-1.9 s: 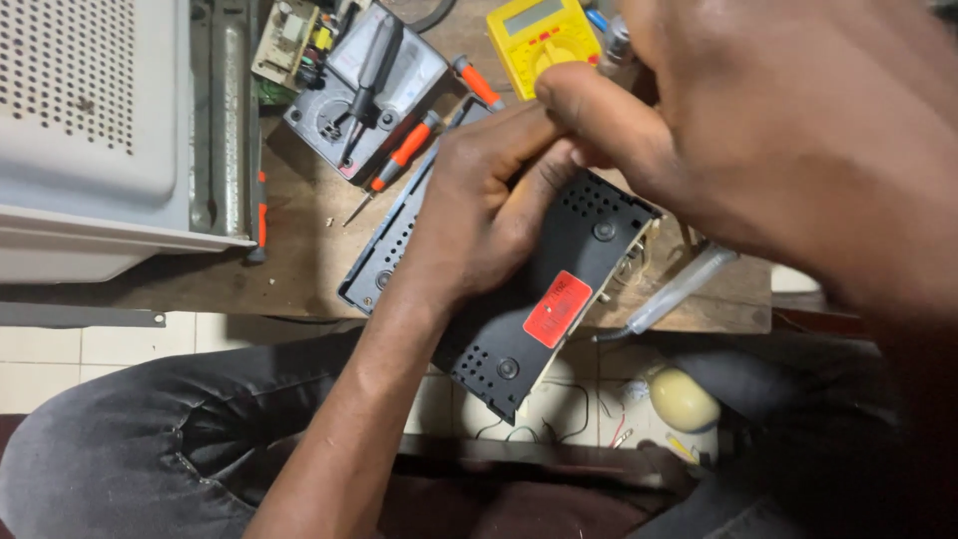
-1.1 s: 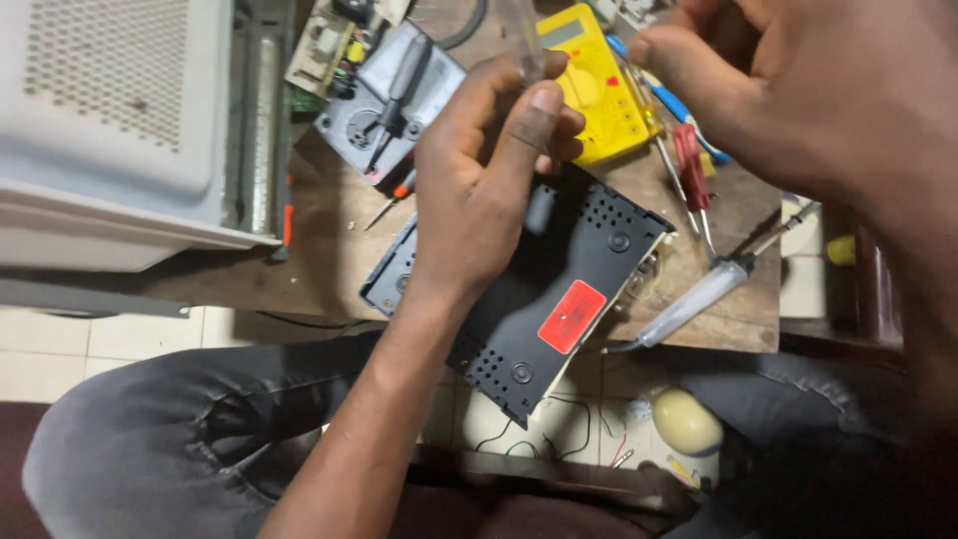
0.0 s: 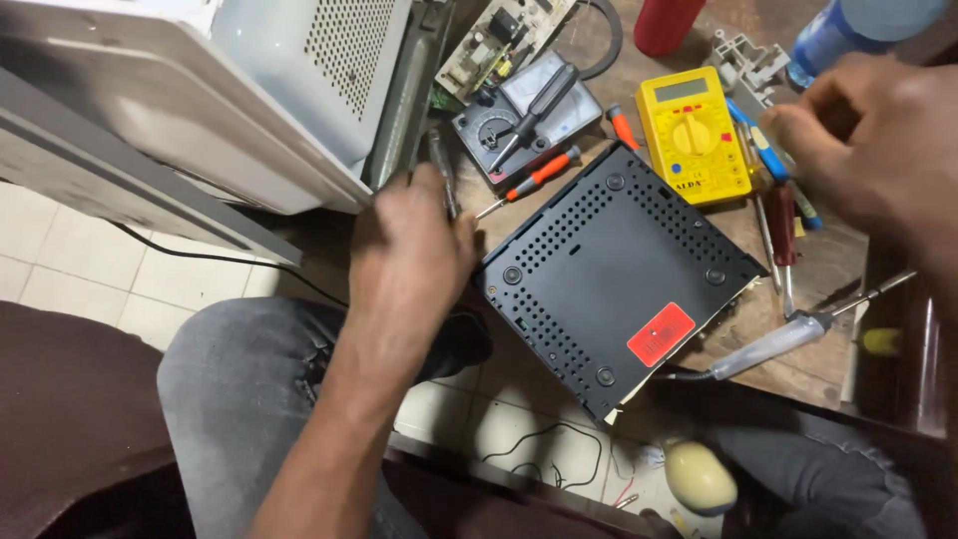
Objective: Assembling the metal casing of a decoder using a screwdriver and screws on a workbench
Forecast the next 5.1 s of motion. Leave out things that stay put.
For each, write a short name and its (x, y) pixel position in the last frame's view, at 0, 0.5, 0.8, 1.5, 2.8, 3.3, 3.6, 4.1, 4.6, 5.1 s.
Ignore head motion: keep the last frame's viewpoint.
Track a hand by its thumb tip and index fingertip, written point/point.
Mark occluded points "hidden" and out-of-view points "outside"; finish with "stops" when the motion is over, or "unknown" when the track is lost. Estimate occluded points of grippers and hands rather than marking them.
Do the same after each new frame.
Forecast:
clear-handled tester screwdriver: (445, 172) (457, 184) (466, 191) stops
black-handled screwdriver: (536, 114) (598, 107) (767, 171) (765, 172) hidden (783, 172) (766, 174) (747, 181) (787, 157) (768, 152)
left hand: (468, 221)/(444, 203) (561, 153)/(558, 163) (693, 200)/(700, 182) (669, 196)/(686, 183) (751, 220)/(731, 228) (743, 225)/(744, 220) (736, 224)/(744, 196) (743, 221)/(740, 205) (763, 199)/(785, 168) (775, 211)/(767, 189)
right hand: (765, 109)/(801, 129) (742, 128)/(773, 135) (747, 132)/(777, 152) (753, 137)/(782, 156) (737, 204)/(762, 191) (731, 186)/(846, 187) (723, 206)/(786, 160) (728, 205)/(769, 183) (762, 176)/(796, 187) (734, 178)/(790, 172)

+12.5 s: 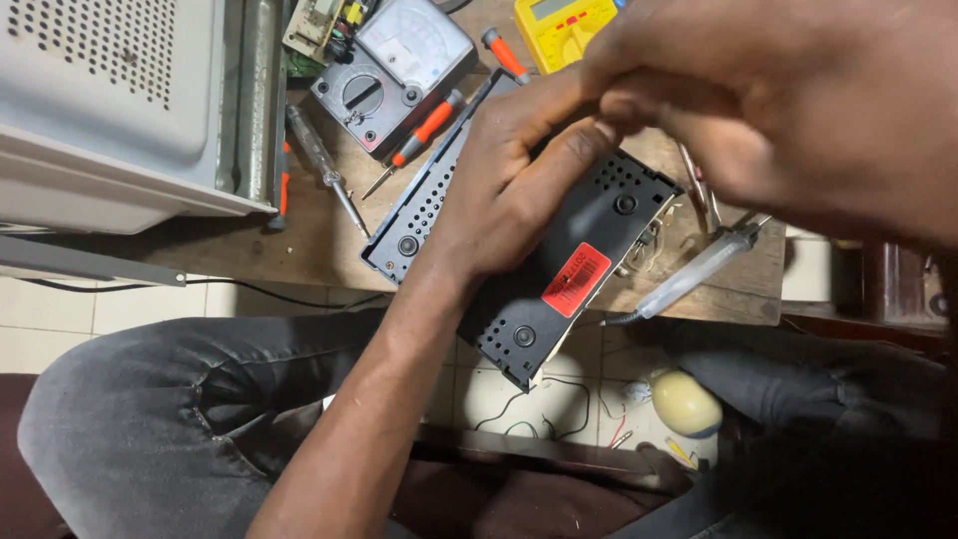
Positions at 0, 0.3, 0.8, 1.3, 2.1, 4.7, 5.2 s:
left hand: (603, 133)/(624, 133) (622, 123)/(634, 87) (633, 128)/(634, 98) (629, 125)/(652, 81) (642, 129)/(641, 68) (629, 123)/(637, 73) (647, 130)/(618, 78)
right hand: (748, 73)/(714, 73) (604, 68)/(727, 87) (603, 66)/(639, 74) (617, 106)/(608, 106) (604, 51)/(646, 53) unknown

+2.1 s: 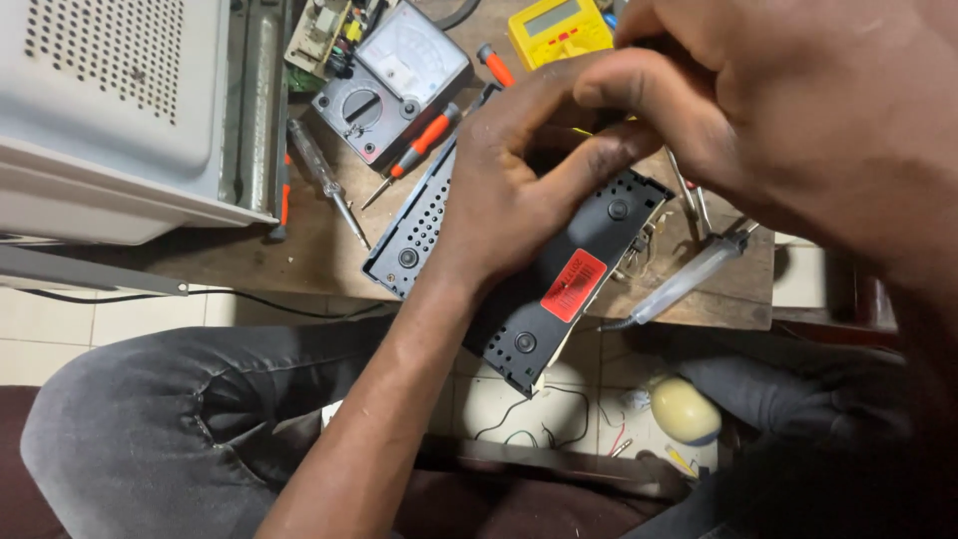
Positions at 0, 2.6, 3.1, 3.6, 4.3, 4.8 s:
black-handled screwdriver: hidden (621, 85) (629, 74) (631, 78) (604, 103) (635, 64)
left hand: (635, 135)/(633, 77) (622, 130)/(629, 82) (640, 136)/(611, 86) (631, 140)/(625, 109) (618, 153)/(622, 128) (616, 130)/(598, 97)

